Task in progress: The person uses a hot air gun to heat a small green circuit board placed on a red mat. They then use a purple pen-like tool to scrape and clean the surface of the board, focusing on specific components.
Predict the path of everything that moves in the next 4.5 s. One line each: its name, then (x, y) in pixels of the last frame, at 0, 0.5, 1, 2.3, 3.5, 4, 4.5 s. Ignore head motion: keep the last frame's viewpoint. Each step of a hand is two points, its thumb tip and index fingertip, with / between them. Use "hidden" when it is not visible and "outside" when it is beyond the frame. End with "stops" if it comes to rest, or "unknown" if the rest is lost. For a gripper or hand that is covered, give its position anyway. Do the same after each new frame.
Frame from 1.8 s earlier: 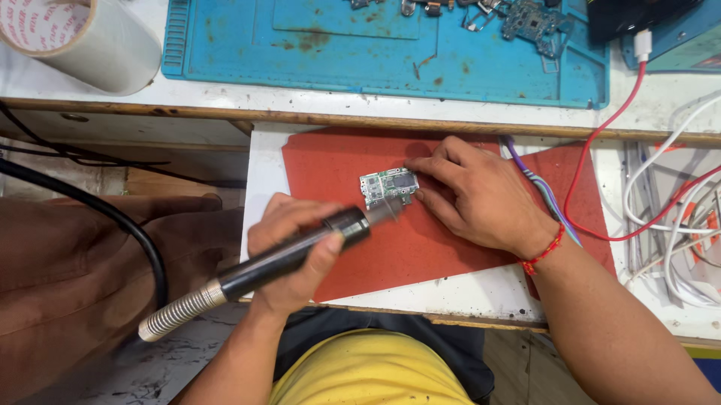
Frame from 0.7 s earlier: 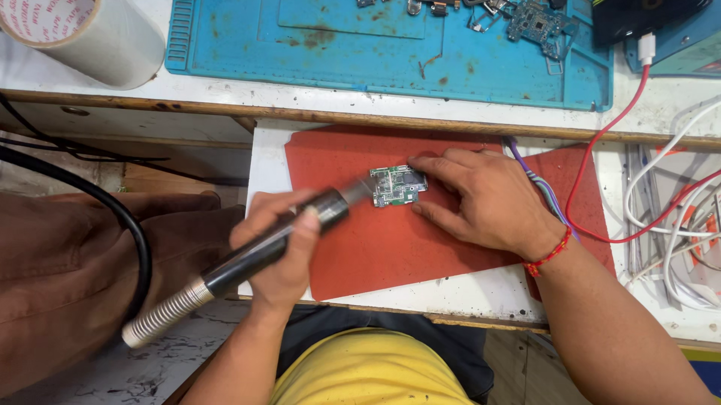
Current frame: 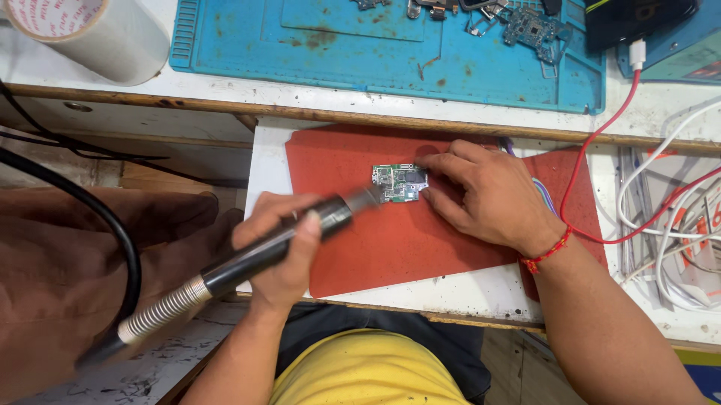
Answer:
black hot air gun: (268, 251) (263, 246) (265, 244) (277, 250) (280, 249) (272, 215) (275, 199)
left hand: (317, 219)/(316, 203) (307, 211)/(303, 197) (308, 212)/(301, 191) (327, 230)/(322, 207) (328, 231)/(325, 204) (328, 203)/(333, 189) (327, 183)/(331, 169)
right hand: (428, 192)/(422, 162) (434, 185)/(424, 157) (436, 185)/(424, 157) (432, 186)/(426, 156) (429, 192)/(423, 162) (441, 195)/(438, 168) (439, 195)/(434, 167)

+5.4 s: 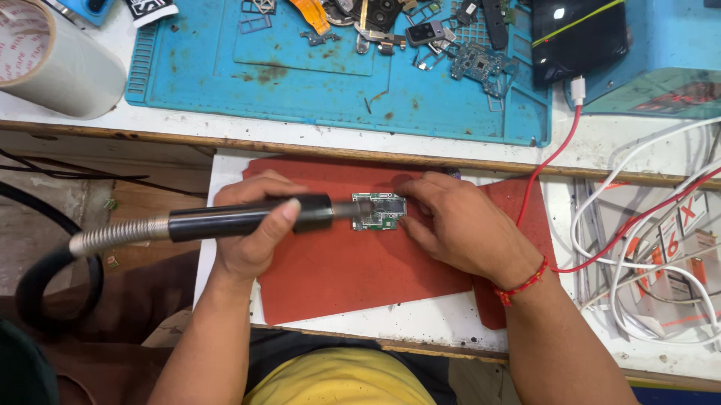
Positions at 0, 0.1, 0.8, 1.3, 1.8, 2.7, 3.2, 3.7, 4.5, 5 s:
black hot air gun: (243, 219) (244, 222) (251, 232) (243, 228) (244, 214) (247, 224) (249, 226) (246, 228) (232, 252) (239, 254)
left hand: (294, 209)/(303, 196) (295, 211)/(302, 196) (305, 229)/(313, 210) (295, 213)/(302, 198) (295, 203)/(302, 191) (301, 213)/(306, 200) (305, 221)/(311, 205) (297, 211)/(301, 196) (282, 238)/(291, 218) (289, 237)/(291, 214)

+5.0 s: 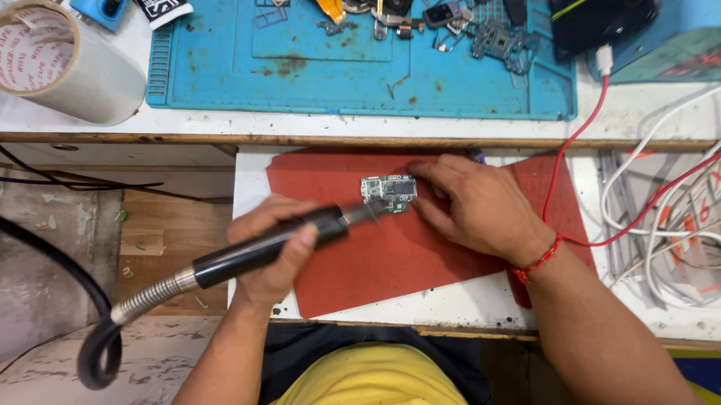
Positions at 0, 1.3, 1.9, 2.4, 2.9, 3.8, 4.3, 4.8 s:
black hot air gun: (263, 250) (260, 244) (277, 264) (281, 260) (275, 255) (271, 256) (266, 251) (270, 247)
left hand: (312, 230)/(312, 208) (306, 216)/(302, 198) (333, 251)/(327, 222) (337, 246)/(333, 220) (329, 240)/(321, 210) (327, 237)/(323, 215) (315, 227)/(311, 207) (320, 225)/(314, 204)

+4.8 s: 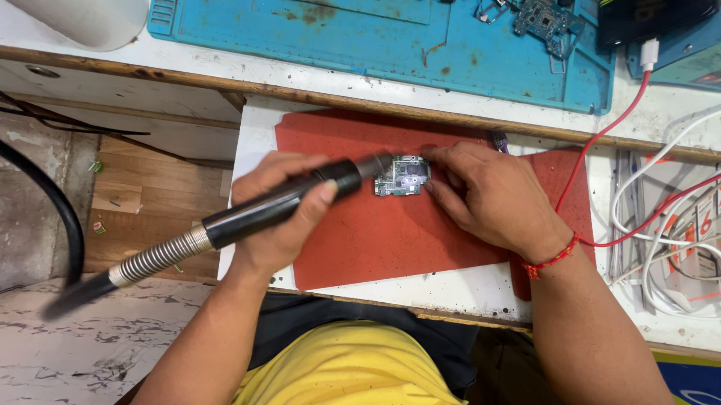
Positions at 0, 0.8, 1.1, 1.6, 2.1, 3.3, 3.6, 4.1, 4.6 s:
black hot air gun: (274, 207) (269, 211) (273, 217) (262, 215) (257, 224) (272, 224) (278, 237) stops
small green circuit board: (401, 175) (417, 168) (415, 179) (412, 176) (413, 179) (397, 197) (395, 194) (397, 191) (396, 188)
left hand: (332, 189)/(325, 167) (325, 195)/(323, 174) (333, 205)/(333, 184) (315, 191)/(309, 170) (310, 201)/(305, 180) (328, 204)/(322, 182) (341, 233)/(340, 204) (340, 226)/(333, 195) (336, 222)/(330, 194)
right hand: (433, 185)/(425, 154) (442, 186)/(439, 146) (431, 200)/(425, 157) (432, 196)/(427, 152) (432, 200)/(429, 157) (429, 202)/(425, 174) (429, 202)/(429, 172) stops

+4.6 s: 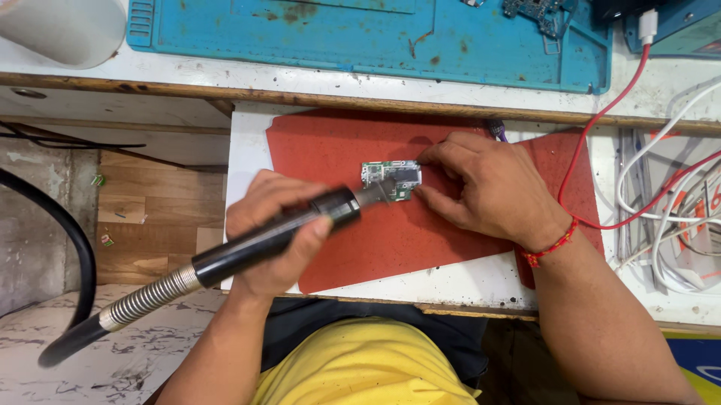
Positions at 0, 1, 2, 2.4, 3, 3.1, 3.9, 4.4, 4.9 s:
black hot air gun: (268, 241) (242, 222) (231, 228) (232, 235) (247, 241) (258, 239) (245, 227) (252, 229) (240, 236)
left hand: (330, 222)/(323, 194) (291, 188)/(285, 170) (284, 201)/(288, 185) (283, 204)/(282, 187) (306, 224)/(303, 194) (315, 220)/(307, 190) (299, 205)/(297, 179) (310, 210)/(304, 182) (292, 214)/(294, 187)
right hand: (424, 191)/(426, 160) (416, 193)/(413, 151) (428, 180)/(420, 146) (425, 181)/(420, 149) (421, 186)/(416, 154) (418, 187)/(416, 156) (418, 188)/(415, 158) (416, 185)/(415, 153) (424, 178)/(421, 146)

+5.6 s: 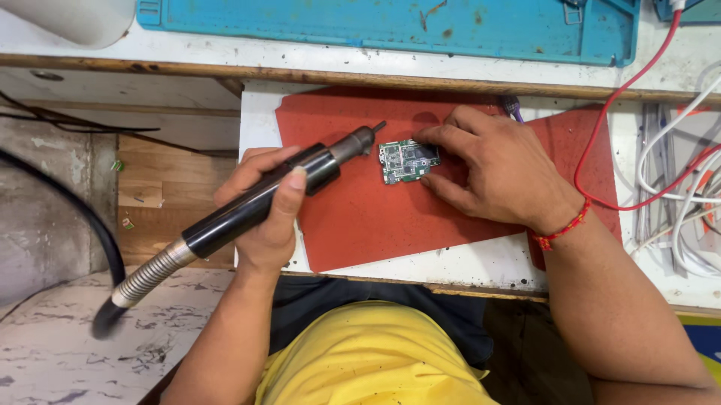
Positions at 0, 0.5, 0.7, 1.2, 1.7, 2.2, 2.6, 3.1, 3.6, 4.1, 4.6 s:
small green circuit board: (409, 161) (411, 154) (412, 151) (409, 150) (404, 153) (403, 150) (404, 148) (402, 149) (398, 152) (389, 161) (390, 159)
left hand: (298, 176)/(296, 157) (296, 173)/(291, 154) (301, 177)/(296, 157) (308, 181)/(300, 159) (301, 179)/(296, 161) (296, 178)/(293, 158) (295, 179)/(293, 161) (286, 174)/(283, 155) (318, 187)/(307, 161) (319, 190)/(314, 168) (327, 203)/(323, 176)
right hand: (430, 179)/(422, 139) (433, 176)/(426, 130) (433, 173)/(427, 127) (430, 171)/(424, 125) (432, 170)/(424, 129) (434, 161)/(427, 128) (436, 157)/(430, 126) (434, 159)/(428, 125) (429, 159)/(424, 126) (422, 169)/(417, 136) (423, 166)/(419, 134)

